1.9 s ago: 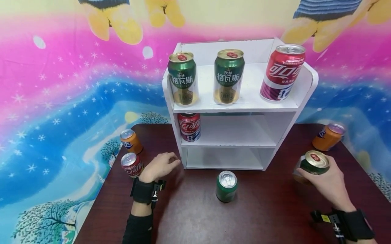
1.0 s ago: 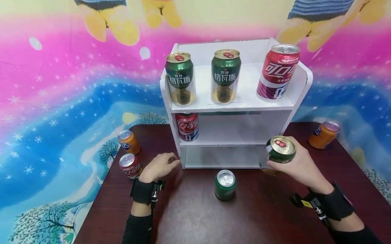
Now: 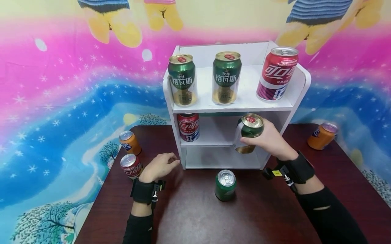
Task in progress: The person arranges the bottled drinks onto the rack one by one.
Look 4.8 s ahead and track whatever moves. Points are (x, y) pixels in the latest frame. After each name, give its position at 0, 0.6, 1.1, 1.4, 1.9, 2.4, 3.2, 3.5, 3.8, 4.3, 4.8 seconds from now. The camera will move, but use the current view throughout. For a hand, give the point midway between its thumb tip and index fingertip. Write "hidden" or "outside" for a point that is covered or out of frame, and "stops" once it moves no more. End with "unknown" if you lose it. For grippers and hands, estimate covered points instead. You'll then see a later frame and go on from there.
green and gold kvass can: (248, 134) (240, 131) (234, 128) (232, 128) (225, 127) (223, 126) stops
right hand: (246, 129) (238, 123) (233, 120) (230, 123) (222, 122) (221, 121) (217, 124) (217, 126) (218, 126) (219, 124) (220, 118)

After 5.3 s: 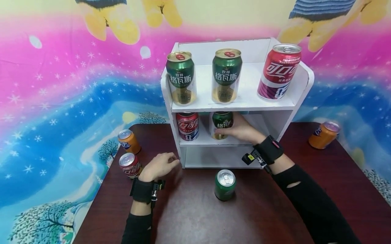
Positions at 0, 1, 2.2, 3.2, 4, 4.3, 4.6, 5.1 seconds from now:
right hand: (219, 119) (217, 127) (220, 125) (220, 125) (219, 125) (220, 124) (225, 124) (242, 141)

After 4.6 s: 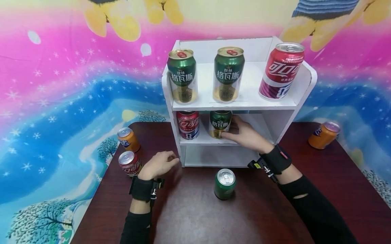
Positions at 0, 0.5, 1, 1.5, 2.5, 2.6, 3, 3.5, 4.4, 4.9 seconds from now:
red Coca-Cola can with yellow base: (131, 163) (131, 163) (131, 163) (131, 163) (135, 165) (134, 164) (134, 164) (133, 164) (132, 164) (143, 163)
left hand: (180, 162) (180, 162) (171, 169) (154, 165) (135, 155) (134, 154) (130, 150) (132, 154) (132, 155) (145, 155)
right hand: (226, 124) (243, 141) (258, 161) (264, 169) (267, 170) (268, 170) (269, 169) (268, 169) (266, 174) (266, 176)

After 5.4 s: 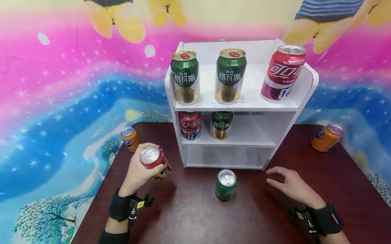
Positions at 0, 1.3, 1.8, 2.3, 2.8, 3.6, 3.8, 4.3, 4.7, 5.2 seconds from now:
red Coca-Cola can with yellow base: (156, 163) (233, 148) (249, 140) (255, 136) (257, 132) (257, 129) (257, 129) (258, 128) stops
left hand: (161, 156) (246, 143) (263, 133) (268, 128) (270, 123) (268, 119) (265, 123) (265, 122) (265, 120) (260, 124)

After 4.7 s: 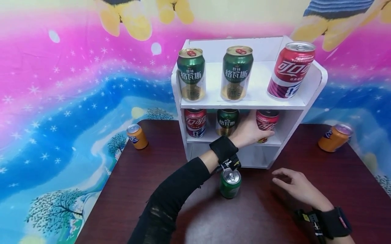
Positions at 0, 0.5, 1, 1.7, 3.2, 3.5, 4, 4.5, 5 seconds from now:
left hand: (271, 119) (266, 123) (268, 121) (267, 129) (266, 126) stops
right hand: (275, 177) (273, 175) (272, 175) (273, 175) (272, 176) (272, 176) (273, 175) (274, 175) (281, 172)

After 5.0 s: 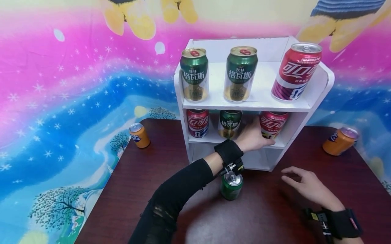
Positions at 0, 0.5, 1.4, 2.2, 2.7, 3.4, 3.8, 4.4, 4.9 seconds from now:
orange Fanta can: (340, 141) (340, 141) (340, 141) (338, 141) (339, 141) (336, 141) (335, 145) (330, 153) (325, 160)
left hand: (271, 128) (255, 149) (198, 159) stops
right hand: (284, 175) (303, 169) (330, 161) (346, 135) (349, 133) (346, 131) (346, 136) (338, 143) (330, 150)

